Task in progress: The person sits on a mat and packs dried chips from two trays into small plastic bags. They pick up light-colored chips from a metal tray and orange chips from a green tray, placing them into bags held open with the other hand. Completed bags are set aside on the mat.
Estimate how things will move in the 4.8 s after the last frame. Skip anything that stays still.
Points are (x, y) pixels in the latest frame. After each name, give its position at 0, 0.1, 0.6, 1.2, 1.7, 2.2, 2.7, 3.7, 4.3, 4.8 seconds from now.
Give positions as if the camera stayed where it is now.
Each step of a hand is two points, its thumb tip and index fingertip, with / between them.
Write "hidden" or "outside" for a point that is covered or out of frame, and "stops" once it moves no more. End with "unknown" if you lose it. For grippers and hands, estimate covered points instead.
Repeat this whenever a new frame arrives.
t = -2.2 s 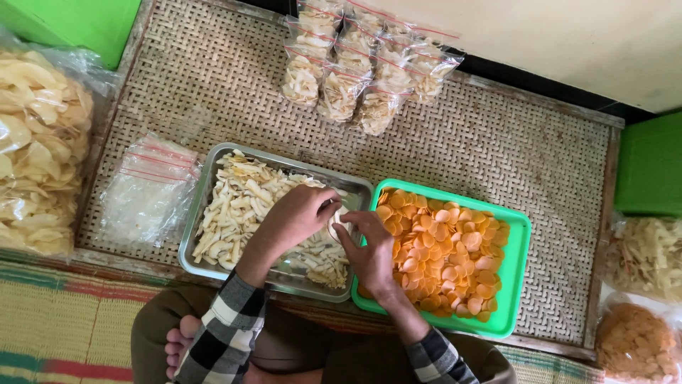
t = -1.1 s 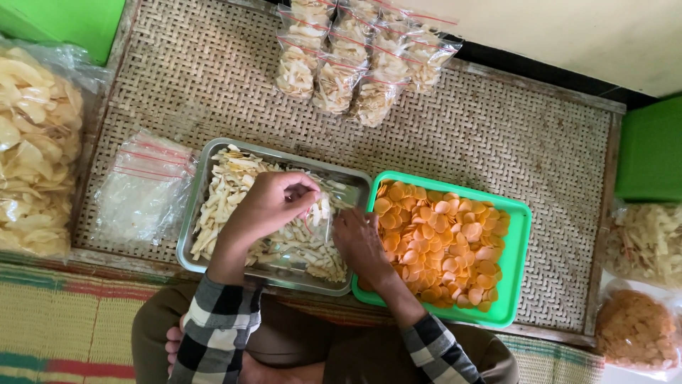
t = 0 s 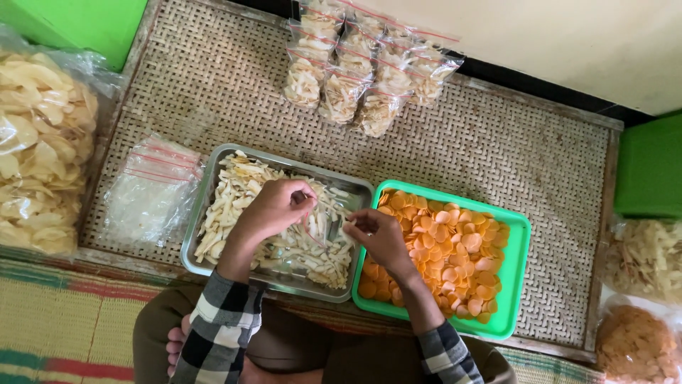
small clear zip bag with pale chips: (318, 221) (319, 220) (334, 227) (332, 229) (332, 230) (320, 220) (316, 220) (318, 222) (327, 224) (328, 224)
left hand: (317, 204)/(315, 204) (318, 202)/(316, 201) (333, 210)/(333, 211) (331, 210)/(332, 210) (330, 210)/(331, 210) (311, 201)/(316, 201) (311, 201)/(312, 201) (314, 199)/(316, 198) (322, 206)/(326, 207) (320, 204)/(323, 204)
right hand: (342, 231)/(347, 219) (342, 229)/(346, 216) (335, 229)/(345, 220) (335, 228)/(339, 223) (336, 232)/(336, 226) (344, 243)/(342, 232) (324, 253)/(327, 251) (335, 256)/(334, 252) (354, 238)/(352, 235) (351, 226)/(352, 224)

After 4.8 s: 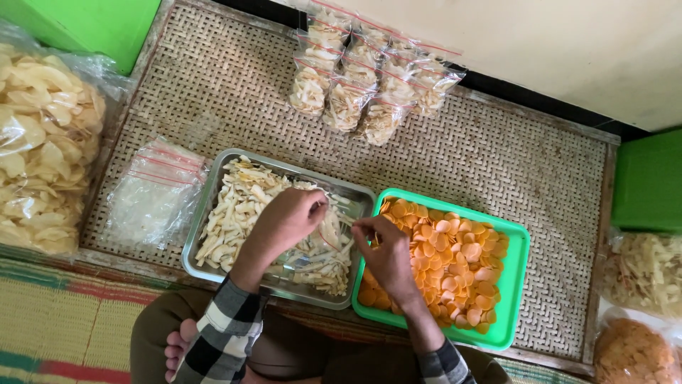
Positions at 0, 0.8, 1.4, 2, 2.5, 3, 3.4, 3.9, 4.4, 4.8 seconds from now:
small clear zip bag with pale chips: (329, 227) (319, 222) (333, 232) (340, 236) (336, 221) (311, 217) (304, 205) (303, 200) (306, 202) (312, 204)
left hand: (322, 207)/(325, 208) (314, 205)/(315, 202) (329, 210)/(332, 212) (341, 219)/(342, 220) (339, 218)/(334, 207) (306, 199)/(311, 197) (291, 191)/(297, 186) (292, 182)/(299, 173) (298, 182)/(305, 175) (299, 183)/(306, 178)
right hand: (352, 230)/(353, 228) (328, 258)/(333, 259) (340, 242)/(344, 241) (337, 241)/(342, 242) (335, 254)/(328, 246) (356, 227)/(357, 222) (313, 260)/(304, 246) (288, 267)/(274, 243) (276, 257)/(274, 231) (268, 267)/(261, 243)

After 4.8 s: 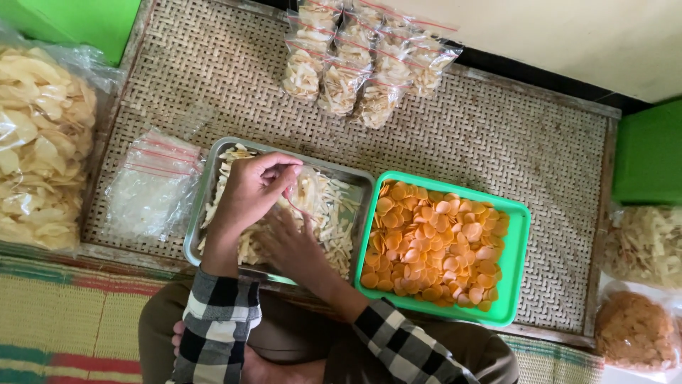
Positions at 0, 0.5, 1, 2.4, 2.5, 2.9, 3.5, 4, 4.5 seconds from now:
small clear zip bag with pale chips: (306, 192) (310, 198) (315, 201) (345, 224) (343, 223) (331, 221) (310, 220) (307, 221) (319, 228)
left hand: (291, 171)/(298, 166) (302, 181)/(310, 172) (309, 185)/(317, 179) (344, 210)/(345, 210) (342, 209)/(343, 210) (322, 203)/(327, 202) (303, 206)/(307, 204) (301, 208)/(306, 204) (315, 214)/(320, 213)
right hand: (266, 257)/(257, 233) (333, 239)/(330, 230) (311, 236)/(306, 226) (348, 231)/(350, 229) (340, 225)/(343, 222) (359, 221)/(362, 215) (324, 233)/(329, 229) (325, 230)/(325, 226) (343, 221)/(346, 217)

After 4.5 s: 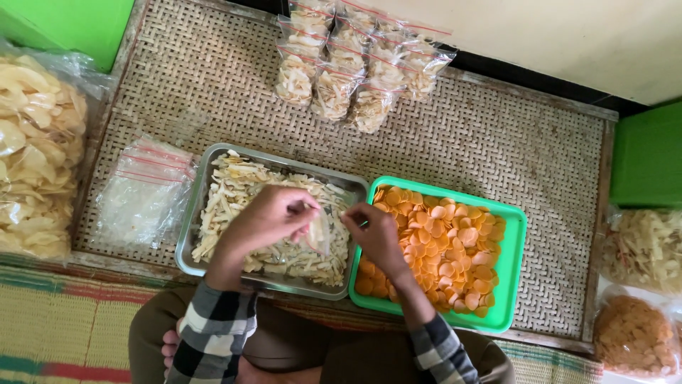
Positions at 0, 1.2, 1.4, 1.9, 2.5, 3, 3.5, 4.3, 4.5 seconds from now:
small clear zip bag with pale chips: (317, 229) (319, 236) (305, 228) (312, 216) (315, 213) (321, 215) (339, 229) stops
left hand: (312, 216)/(317, 215) (308, 226)/(314, 225) (294, 214)/(302, 214) (307, 203)/(306, 205) (307, 199)/(310, 197) (313, 200)/(316, 201) (334, 214)/(336, 219) (332, 212)/(334, 217) (331, 210)/(334, 213)
right hand: (341, 222)/(344, 218) (334, 233)/(333, 223) (327, 238)/(324, 228) (322, 241)/(324, 242) (321, 240)/(319, 240) (338, 253)/(336, 249) (344, 222)/(347, 222) (346, 224)/(350, 226) (339, 228)/(343, 230)

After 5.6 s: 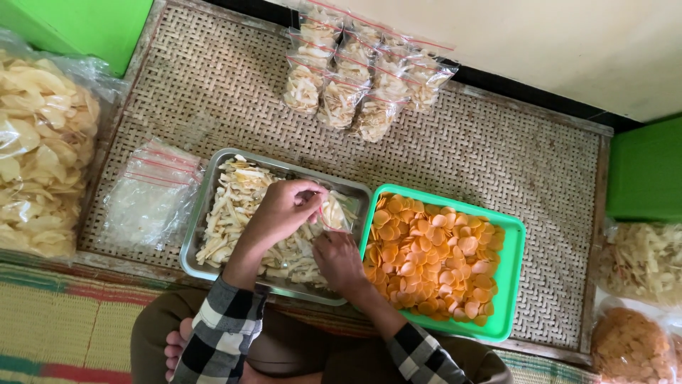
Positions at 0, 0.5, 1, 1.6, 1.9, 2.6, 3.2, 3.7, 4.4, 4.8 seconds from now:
small clear zip bag with pale chips: (334, 213) (339, 225) (340, 225) (341, 224) stops
left hand: (319, 202)/(325, 196) (332, 216)/(335, 219) (338, 217)/(339, 217) (335, 215)/(336, 216) (337, 215)/(335, 215) (333, 205)/(333, 207) (336, 207)/(335, 210) (337, 210)/(336, 214) (335, 208)/(332, 213) (331, 207)/(337, 209)
right hand: (314, 248)/(317, 245) (363, 265)/(367, 265) (343, 236)/(347, 240) (335, 241)/(339, 237) (329, 261)/(331, 235) (315, 269)/(296, 243) (314, 254)/(311, 258) (338, 261)/(334, 252) (363, 220)/(361, 216) (333, 269)/(332, 262)

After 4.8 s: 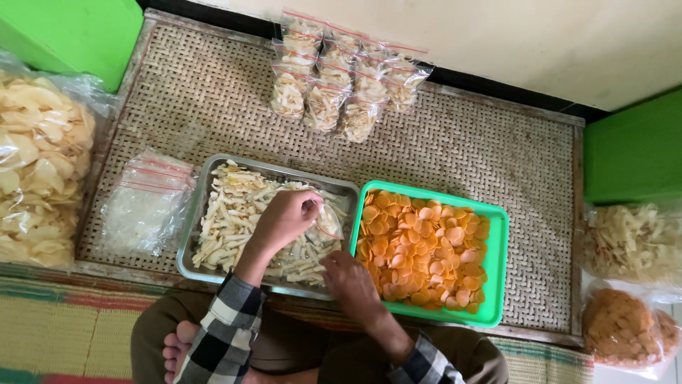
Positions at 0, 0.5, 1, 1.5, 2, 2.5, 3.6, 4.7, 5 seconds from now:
right hand: (324, 269)/(322, 262) (311, 261)/(307, 259) (309, 268)/(304, 266) (320, 276)/(304, 264) (308, 274)/(300, 268) (315, 264)/(309, 267) (323, 262)/(316, 261) (308, 266)/(301, 267) (315, 272)/(310, 269)

